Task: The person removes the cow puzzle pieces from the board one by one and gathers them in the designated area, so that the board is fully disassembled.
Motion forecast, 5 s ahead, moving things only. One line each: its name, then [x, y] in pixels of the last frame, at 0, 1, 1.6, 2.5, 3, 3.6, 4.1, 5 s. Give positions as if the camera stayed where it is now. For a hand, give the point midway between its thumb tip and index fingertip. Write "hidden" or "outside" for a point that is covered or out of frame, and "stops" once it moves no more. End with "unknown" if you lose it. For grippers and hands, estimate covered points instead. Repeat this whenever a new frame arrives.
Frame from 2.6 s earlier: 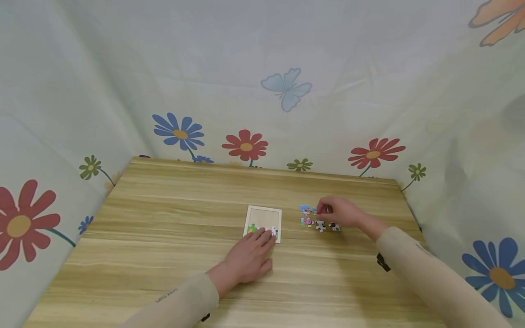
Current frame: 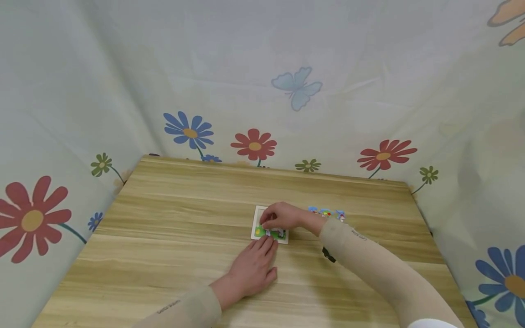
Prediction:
green and yellow corner puzzle piece: [259, 231] [259, 232] [259, 230] [309, 224] [319, 239] stops
right hand: [258, 224] [255, 223] [255, 221] [306, 216] [313, 230] [310, 228] [310, 230] [290, 219]

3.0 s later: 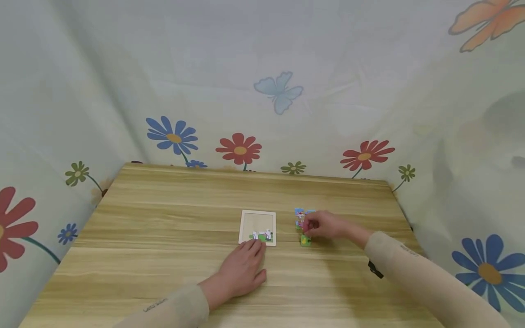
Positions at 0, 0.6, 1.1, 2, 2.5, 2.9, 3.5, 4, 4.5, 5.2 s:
right hand: [300, 231] [296, 229] [296, 231] [276, 221] [263, 223] [254, 228] [252, 228] stops

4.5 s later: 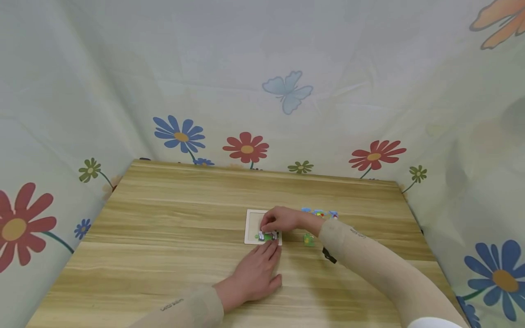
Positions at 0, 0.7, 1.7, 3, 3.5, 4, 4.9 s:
green edge puzzle piece with cow leg: [264, 237] [264, 237] [296, 228] [323, 240] stops
right hand: [258, 228] [257, 230] [290, 222] [315, 234] [315, 235] [312, 234] [275, 225]

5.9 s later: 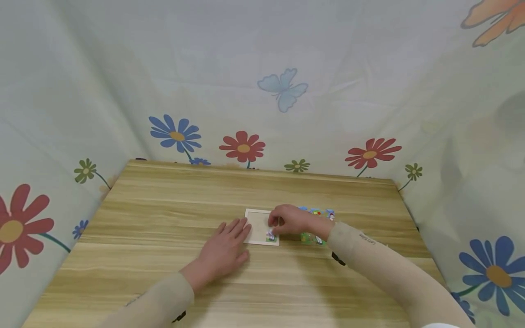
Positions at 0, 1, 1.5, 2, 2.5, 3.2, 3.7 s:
white and green cow corner puzzle piece: [272, 235] [271, 236] [271, 236] [272, 237] [284, 229] [336, 234] [336, 239]
right hand: [267, 228] [265, 233] [265, 233] [266, 233] [280, 220] [328, 225] [328, 230]

